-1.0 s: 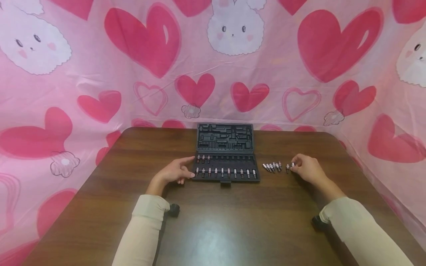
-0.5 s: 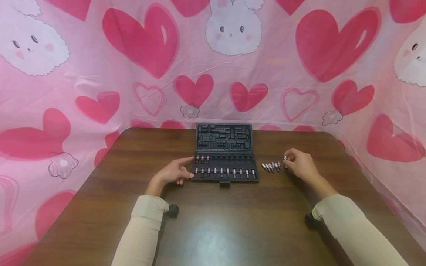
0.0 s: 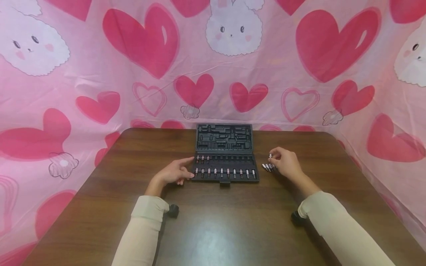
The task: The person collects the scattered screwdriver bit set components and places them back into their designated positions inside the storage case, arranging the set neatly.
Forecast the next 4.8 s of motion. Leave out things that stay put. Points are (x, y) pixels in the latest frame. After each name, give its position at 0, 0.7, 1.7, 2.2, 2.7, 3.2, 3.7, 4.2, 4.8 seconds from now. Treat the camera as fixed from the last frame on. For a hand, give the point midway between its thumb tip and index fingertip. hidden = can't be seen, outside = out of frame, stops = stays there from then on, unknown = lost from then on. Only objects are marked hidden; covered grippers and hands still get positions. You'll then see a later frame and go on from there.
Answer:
silver screwdriver bit socket: (270, 157) (254, 157) (251, 159) stops
right hand: (271, 158) (255, 159) stops

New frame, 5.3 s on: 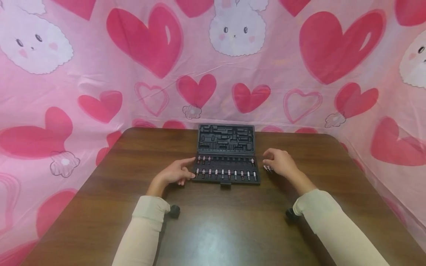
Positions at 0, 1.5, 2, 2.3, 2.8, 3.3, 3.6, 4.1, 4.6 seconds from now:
silver screwdriver bit socket: hidden (289, 169) (290, 169) (289, 168) (284, 164) (268, 160) (262, 158) (254, 158) (249, 159)
right hand: (265, 159) (290, 170) (292, 170) (291, 169) (286, 166) (271, 161) (263, 160) (255, 160) (250, 161)

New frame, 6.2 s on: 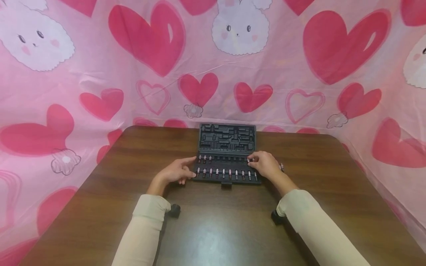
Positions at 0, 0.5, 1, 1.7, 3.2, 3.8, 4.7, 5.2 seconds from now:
silver screwdriver bit socket: (282, 166) (282, 166) (282, 166) hidden (282, 167) (284, 167) (280, 161) (275, 158)
right hand: (249, 162) (249, 162) (249, 163) (260, 160) (284, 166) (285, 168) (282, 163) (277, 159)

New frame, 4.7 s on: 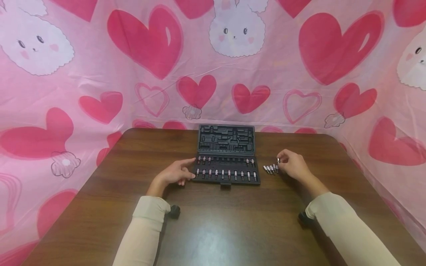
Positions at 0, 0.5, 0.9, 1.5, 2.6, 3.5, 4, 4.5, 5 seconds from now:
silver screwdriver bit socket: (278, 161) (273, 158) (265, 156) (253, 157) (242, 158) stops
right hand: (280, 162) (275, 159) (266, 156) (254, 158) (243, 160) stops

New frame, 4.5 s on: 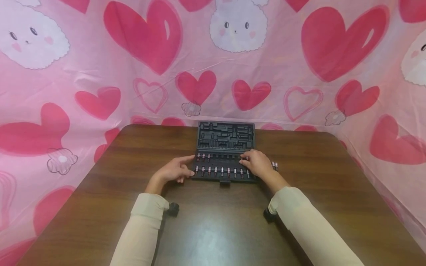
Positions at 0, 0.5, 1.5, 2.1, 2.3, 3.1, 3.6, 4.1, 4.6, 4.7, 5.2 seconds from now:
right hand: (241, 160) (241, 160) (257, 157) (268, 159) (272, 160) (278, 166) (278, 168) (278, 168) (279, 169) (280, 169) (277, 164)

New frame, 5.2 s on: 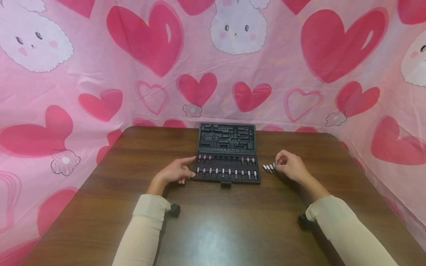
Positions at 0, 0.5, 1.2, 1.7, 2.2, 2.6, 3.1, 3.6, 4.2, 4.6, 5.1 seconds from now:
silver screwdriver bit socket: (274, 164) (266, 160) (256, 160) (250, 159) (245, 160) (243, 159) (240, 159) stops
right hand: (278, 165) (267, 162) (258, 161) (251, 161) (246, 161) (243, 161) (240, 160) stops

